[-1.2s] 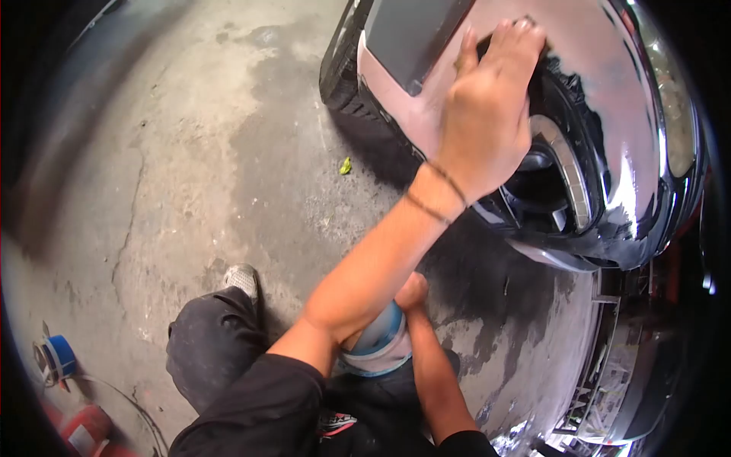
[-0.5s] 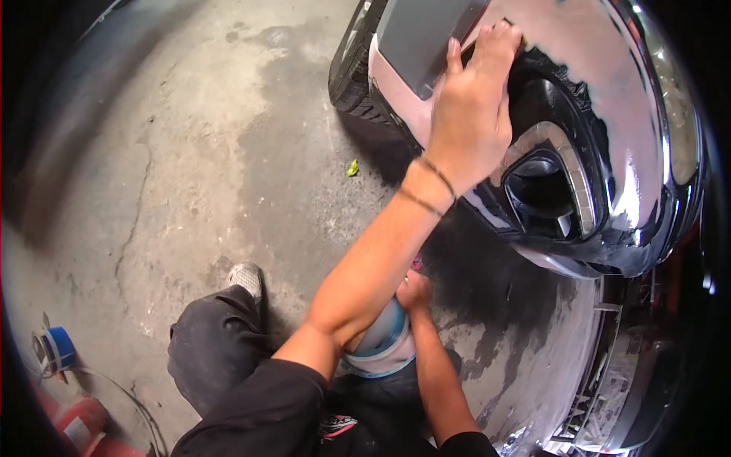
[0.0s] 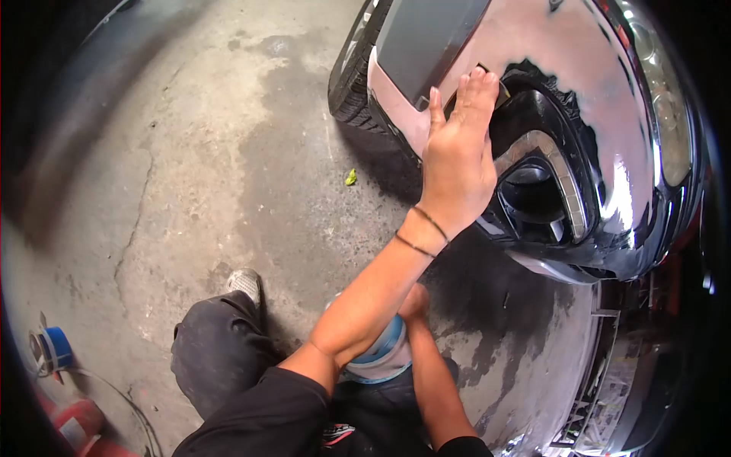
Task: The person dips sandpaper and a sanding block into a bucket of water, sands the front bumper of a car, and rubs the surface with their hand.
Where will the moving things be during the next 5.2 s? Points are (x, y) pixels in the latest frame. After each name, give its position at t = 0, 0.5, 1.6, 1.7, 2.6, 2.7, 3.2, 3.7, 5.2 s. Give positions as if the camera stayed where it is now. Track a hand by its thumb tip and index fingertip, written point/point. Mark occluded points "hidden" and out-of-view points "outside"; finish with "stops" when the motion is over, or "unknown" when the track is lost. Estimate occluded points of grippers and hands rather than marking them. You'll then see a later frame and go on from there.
dark folded sandpaper: (484, 87) (484, 67) (532, 68) (516, 75) (490, 99) (486, 85) (501, 51) hidden hidden
left hand: (481, 114)/(497, 68) (493, 96)/(510, 48) (531, 108)/(542, 72) (528, 112)/(539, 80) (482, 131)/(498, 84) (486, 117)/(505, 72) (484, 80)/(507, 48) (475, 110)/(503, 50) (454, 139)/(481, 71)

